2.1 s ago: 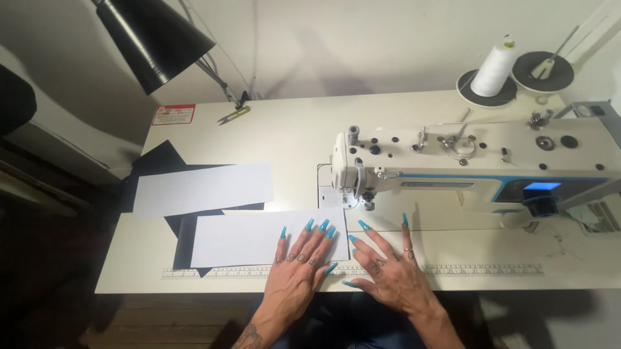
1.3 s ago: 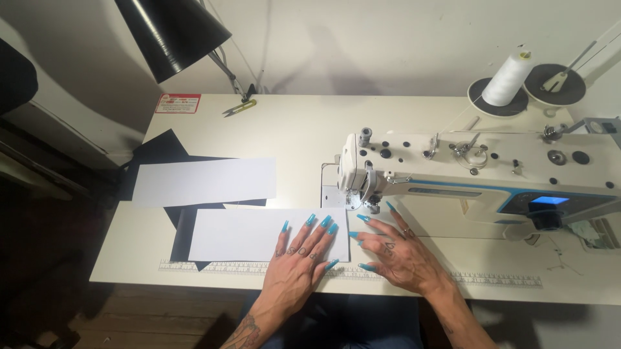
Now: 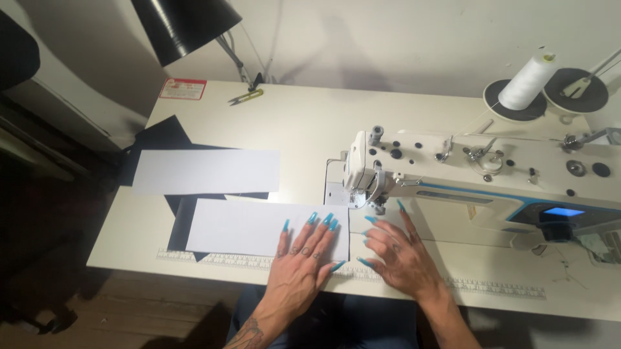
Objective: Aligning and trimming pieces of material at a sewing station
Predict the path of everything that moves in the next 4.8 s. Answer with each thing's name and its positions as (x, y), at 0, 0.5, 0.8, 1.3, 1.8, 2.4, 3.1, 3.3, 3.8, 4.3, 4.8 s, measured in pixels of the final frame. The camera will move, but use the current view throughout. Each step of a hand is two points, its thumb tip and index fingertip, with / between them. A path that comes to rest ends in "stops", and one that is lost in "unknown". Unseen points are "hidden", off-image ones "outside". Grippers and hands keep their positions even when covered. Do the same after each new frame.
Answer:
white strip layered on black fabric: (262, 229) (263, 228) (266, 230) (266, 237) (282, 262) (281, 258) (280, 261) (282, 262) (285, 265) (277, 273) (262, 229)
left hand: (337, 265)/(333, 228) (322, 250)/(329, 217) (323, 249)/(332, 217) (315, 261)/(316, 224) (201, 280)/(200, 289) (185, 273)/(194, 281) (183, 274)/(191, 281) (186, 271)/(172, 271) (345, 311)/(345, 256) (260, 288)/(294, 268) (262, 249)/(285, 238)
right hand: (361, 264)/(366, 245) (341, 300)/(337, 254) (343, 300)/(342, 254) (345, 310)/(346, 265) (363, 322)/(364, 287) (338, 298)/(335, 271) (341, 299)/(342, 272) (372, 308)/(396, 285) (374, 324)/(394, 298) (348, 314)/(356, 284) (365, 265)/(353, 252)

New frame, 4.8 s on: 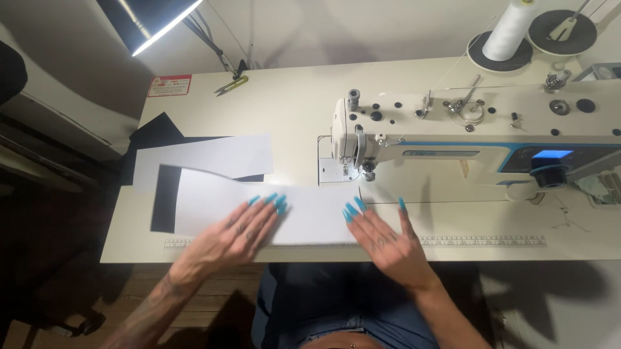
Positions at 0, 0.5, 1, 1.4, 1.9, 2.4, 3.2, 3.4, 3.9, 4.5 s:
white strip layered on black fabric: (260, 210) (271, 199) (268, 196) stops
left hand: (260, 228)/(281, 214) (265, 217)/(278, 192) (324, 216)/(327, 185) (323, 216)/(326, 184) (319, 220)/(326, 184) (323, 214)/(330, 182) stops
right hand: (362, 232)/(348, 221) (355, 216)/(342, 207) (351, 214)/(339, 203) (352, 212)/(338, 202) (333, 244)/(338, 200) stops

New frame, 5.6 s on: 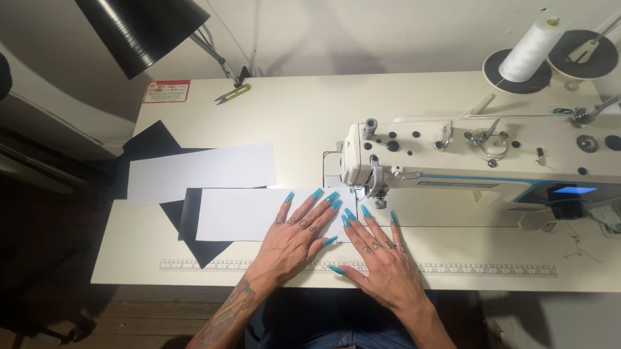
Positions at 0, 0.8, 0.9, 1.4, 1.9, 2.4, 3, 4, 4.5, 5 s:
white strip layered on black fabric: (270, 215) (268, 215) (269, 215) (269, 215) (269, 219) (264, 227) (266, 227) (269, 222) (268, 214) (268, 213)
left hand: (328, 240)/(337, 206) (327, 240)/(336, 207) (327, 240)/(336, 207) (330, 243)/(337, 207) (333, 241)/(338, 210) (332, 253)/(345, 235) (334, 254)/(343, 235) (333, 244)/(344, 229) (330, 233)/(343, 220) (345, 221)/(343, 195)
right hand: (339, 268)/(346, 225) (338, 269)/(346, 225) (338, 268)/(346, 225) (339, 271)/(345, 227) (340, 284)/(343, 241) (352, 271)/(351, 242) (350, 275)/(345, 248) (347, 277)/(346, 241) (344, 271)/(346, 234) (343, 270)/(347, 234)

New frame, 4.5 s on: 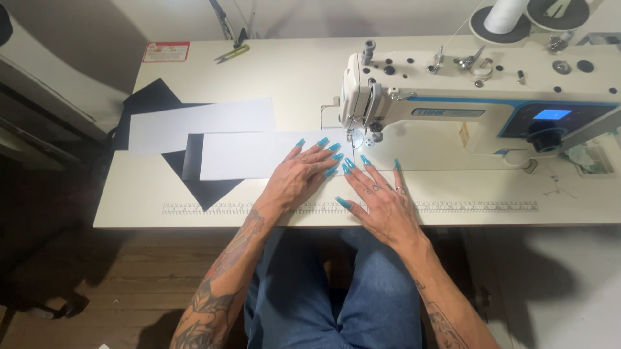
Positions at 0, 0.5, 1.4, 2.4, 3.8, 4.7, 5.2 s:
left hand: (328, 171)/(340, 160) (342, 159)/(340, 138) (339, 161)/(339, 139) (338, 161)/(338, 140) (357, 168)/(361, 176) (349, 186)/(352, 187) (348, 188)/(351, 187)
right hand: (342, 201)/(343, 172) (341, 202)/(344, 173) (366, 152)/(371, 152) (352, 159)/(353, 159) (355, 206)/(362, 204) (354, 149)/(356, 152) (356, 144)/(362, 151)

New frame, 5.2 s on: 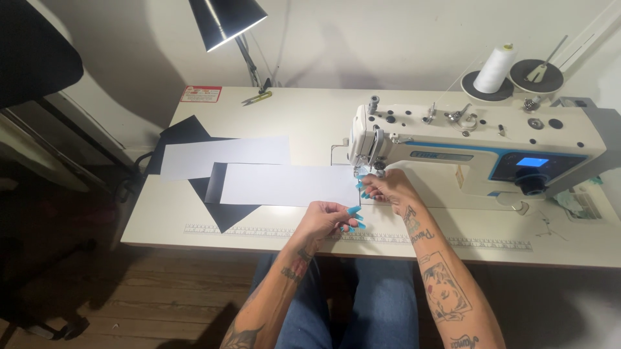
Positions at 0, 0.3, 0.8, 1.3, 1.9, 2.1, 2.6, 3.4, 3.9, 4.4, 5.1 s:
left hand: (353, 216)/(355, 216) (352, 219)/(355, 218) (353, 221)/(356, 220) (354, 220)/(355, 220) (359, 226)/(358, 227) (361, 234)/(360, 236) (361, 196)/(363, 208) (360, 211)/(362, 190) (372, 211)/(366, 188) (367, 206)/(369, 187) (338, 200)/(343, 182)
right hand: (360, 178)/(366, 185) (359, 180)/(364, 185) (361, 178)/(368, 184) (360, 179)/(368, 184) (354, 208)/(355, 208) (356, 211)/(355, 212) (363, 220)/(355, 217) (419, 153)/(411, 152) (419, 147)/(412, 146) (413, 177)/(411, 174) (415, 159)/(416, 156)

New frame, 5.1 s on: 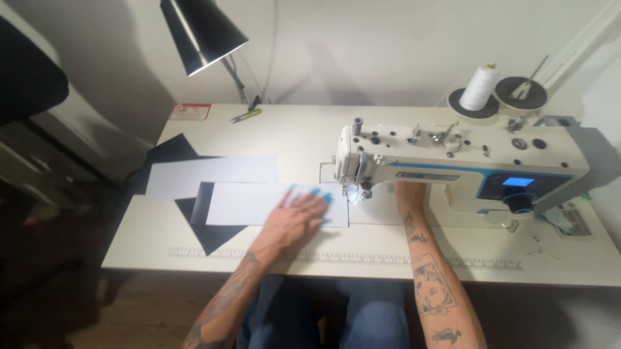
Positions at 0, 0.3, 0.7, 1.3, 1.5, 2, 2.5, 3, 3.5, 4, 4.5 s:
white strip layered on black fabric: (270, 205) (271, 206) (268, 200) (267, 201) (268, 198) (269, 190) (271, 184) (273, 180) (270, 172) (272, 171) (270, 179)
left hand: (326, 220)/(332, 201) (306, 189)/(305, 168) (327, 219)/(335, 196) (320, 213)/(330, 195) (320, 212)/(330, 193) (318, 203)/(331, 186) (321, 196)/(333, 181) (321, 190)/(332, 175) (317, 183)/(328, 168) (322, 182)/(330, 164) (320, 188)/(329, 172)
right hand: (405, 177)/(407, 173) (397, 188)/(403, 178) (324, 256)/(335, 224) (322, 256)/(335, 226) (321, 256)/(335, 223) (317, 248)/(334, 215) (314, 240)/(334, 211) (314, 251)/(331, 216) (392, 246)/(405, 225) (468, 228)/(479, 220) (465, 229)/(484, 217)

